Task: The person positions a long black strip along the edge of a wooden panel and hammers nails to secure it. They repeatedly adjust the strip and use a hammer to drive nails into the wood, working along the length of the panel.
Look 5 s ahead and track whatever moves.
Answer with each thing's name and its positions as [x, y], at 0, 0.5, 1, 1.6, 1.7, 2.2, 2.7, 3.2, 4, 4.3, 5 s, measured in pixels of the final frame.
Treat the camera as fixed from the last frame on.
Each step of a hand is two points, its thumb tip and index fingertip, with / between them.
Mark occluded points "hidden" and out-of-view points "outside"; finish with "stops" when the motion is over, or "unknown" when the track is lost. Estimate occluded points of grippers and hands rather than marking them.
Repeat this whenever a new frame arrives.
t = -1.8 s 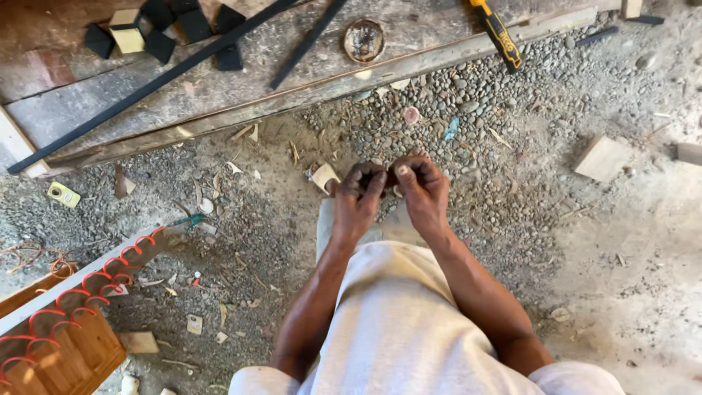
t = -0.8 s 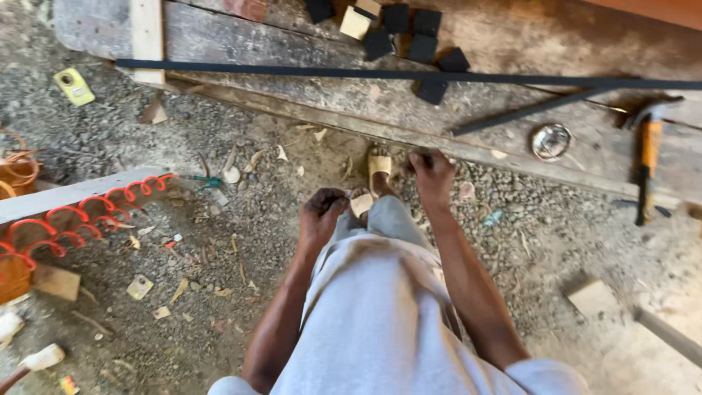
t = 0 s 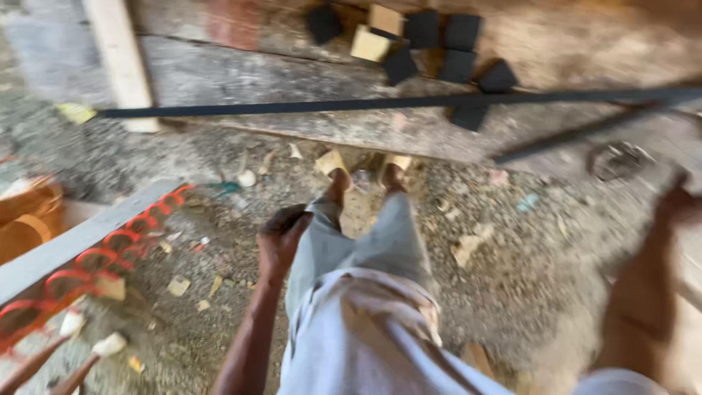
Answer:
claw hammer with yellow and black handle: hidden hidden hidden [298, 160] [285, 150] [279, 117] [242, 122] stops
long black strip: [400, 102] [400, 102] [400, 102] [300, 91] [284, 84] [180, 65] [85, 47] stops
left hand: [306, 218]/[302, 210] [216, 219]/[213, 217] [146, 160]/[146, 157] [109, 84]/[112, 81] [98, 72]/[98, 68] [72, 39]/[70, 34] [155, 113]/[160, 105] [164, 126]/[170, 118] [157, 142]/[148, 117] [160, 139]/[149, 113] [172, 136]/[173, 126]

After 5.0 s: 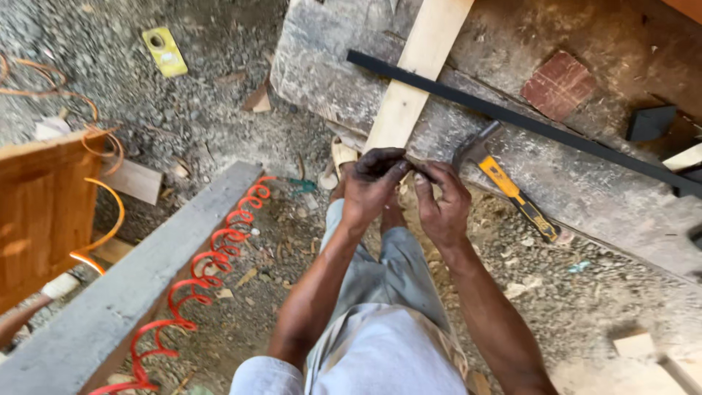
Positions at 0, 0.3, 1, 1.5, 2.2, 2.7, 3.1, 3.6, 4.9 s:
claw hammer with yellow and black handle: [505, 182] [505, 182] [505, 182] [501, 180] [459, 237] [431, 250] [448, 241] [484, 214] [472, 178]
left hand: [404, 167]/[402, 154] [415, 180]/[409, 162] [425, 188]/[423, 178] [411, 106]/[410, 102] [408, 90]/[410, 80] [407, 91]/[410, 83] [409, 90]/[412, 82] [413, 82]/[417, 72] [418, 84]/[418, 71]
right hand: [421, 178]/[423, 165] [423, 188]/[429, 175] [431, 196]/[437, 182] [495, 185]/[515, 176] [463, 256]/[456, 254] [430, 271]/[428, 272] [441, 261]/[438, 257] [468, 236]/[467, 226] [459, 204]/[461, 189]

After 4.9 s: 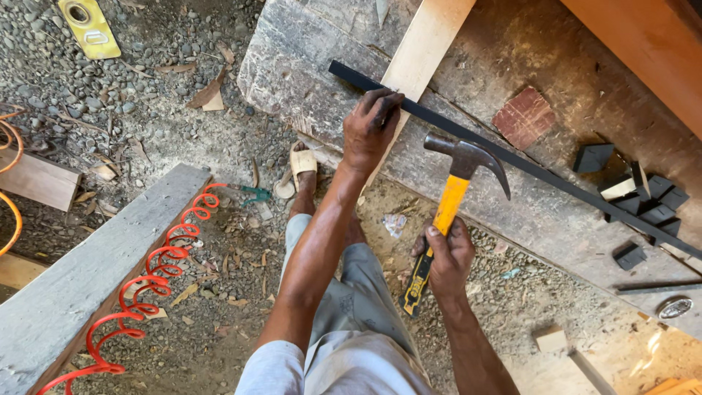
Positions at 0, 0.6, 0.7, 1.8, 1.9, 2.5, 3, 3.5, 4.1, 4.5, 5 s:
claw hammer with yellow and black handle: [448, 206] [448, 182] [444, 180] [440, 166] [438, 165] [433, 198] [424, 191] [427, 191] [425, 225] [494, 221] [504, 211]
long black strip: [516, 160] [516, 160] [516, 160] [516, 160] [516, 160] [500, 183] [480, 182] [489, 187] [653, 225] [657, 211] [571, 189]
left hand: [397, 108]/[399, 95] [400, 105]/[397, 90] [400, 105]/[394, 86] [400, 109]/[391, 87] [388, 112]/[388, 91] [365, 135]/[374, 120] [368, 133]/[378, 119] [372, 128]/[378, 118] [379, 132]/[387, 115] [366, 72]/[366, 78] [340, 82]/[344, 85]
right hand: [432, 230]/[434, 215] [436, 206]/[453, 183] [431, 197]/[454, 174] [427, 186]/[449, 165] [426, 189]/[447, 167] [425, 222]/[443, 202] [417, 215]/[431, 192] [414, 210]/[433, 186] [431, 232]/[447, 212] [507, 227]/[514, 210] [613, 255]/[610, 257]

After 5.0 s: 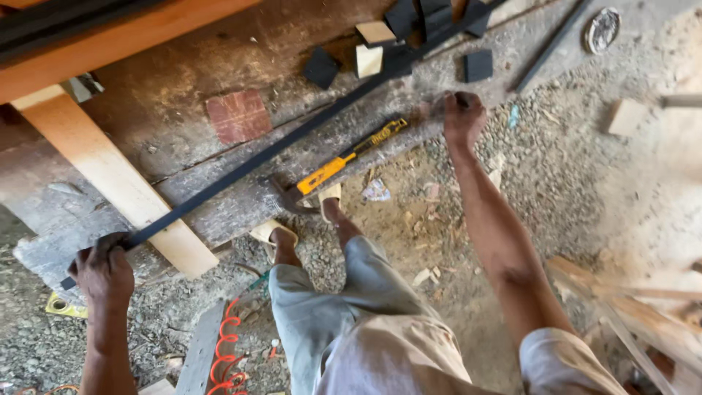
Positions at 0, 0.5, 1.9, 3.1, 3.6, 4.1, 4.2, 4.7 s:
long black strip: [302, 132] [306, 127] [240, 161] hidden outside outside outside outside
left hand: [119, 244]/[130, 237] [120, 244]/[123, 238] [73, 270]/[70, 273] outside outside outside outside outside
right hand: [449, 89]/[455, 91] [452, 81]/[451, 87] [319, 131]/[308, 106] outside unknown

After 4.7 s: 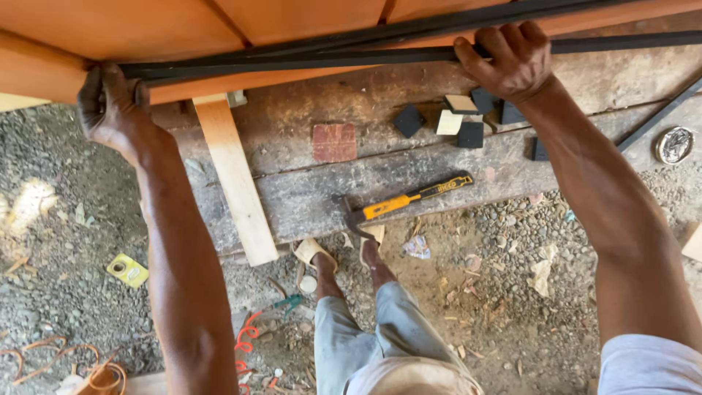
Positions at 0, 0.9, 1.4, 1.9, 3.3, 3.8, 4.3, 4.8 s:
claw hammer with yellow and black handle: [395, 203] [395, 203] [395, 203] [395, 203] [395, 203] [395, 203] [389, 216] [419, 230]
long black strip: [395, 56] [304, 218] [286, 224] [271, 234] [274, 236] [278, 224] [256, 229] [256, 228]
left hand: [106, 64]/[98, 63] [67, 280]/[63, 283] [207, 262]/[205, 259] [261, 242]/[258, 237] [263, 244]/[260, 238] [267, 231]/[262, 225] stops
right hand: [465, 47]/[459, 40] [281, 235]/[273, 221] [282, 235]/[273, 222] [283, 243]/[270, 227] [294, 236]/[286, 225] [303, 216]/[285, 212] [388, 218]/[389, 209] [424, 231]/[424, 220]

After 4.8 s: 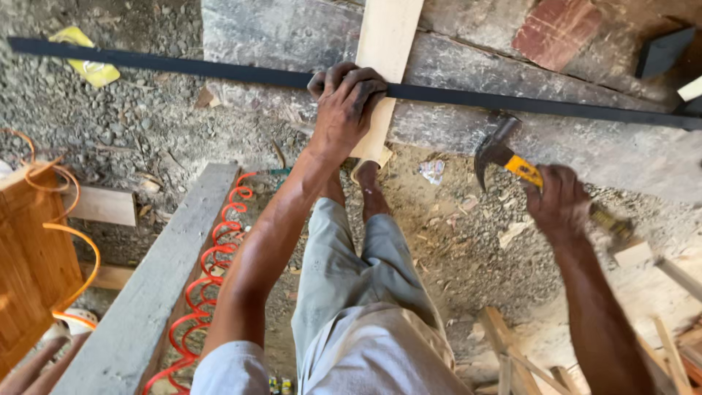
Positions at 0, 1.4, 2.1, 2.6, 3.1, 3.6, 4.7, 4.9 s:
claw hammer with yellow and black handle: [532, 174] [421, 167] [412, 151] [420, 153] [462, 161] [542, 136] [516, 135] [516, 135]
long black strip: [367, 87] [365, 81] [377, 78] [382, 79] [453, 71] [492, 48] [494, 63] [494, 63]
left hand: [381, 95]/[382, 84] [382, 97]/[388, 84] [383, 96]/[387, 83] [384, 95]/[382, 70] [384, 79]/[395, 54] [372, 66]/[397, 46] [569, 16]/outside outside
right hand: [529, 175]/[541, 165] [413, 182]/[419, 156] [414, 174]/[425, 147] [417, 174]/[422, 155] [463, 179]/[480, 158] [603, 142]/[623, 127] [698, 220]/outside outside

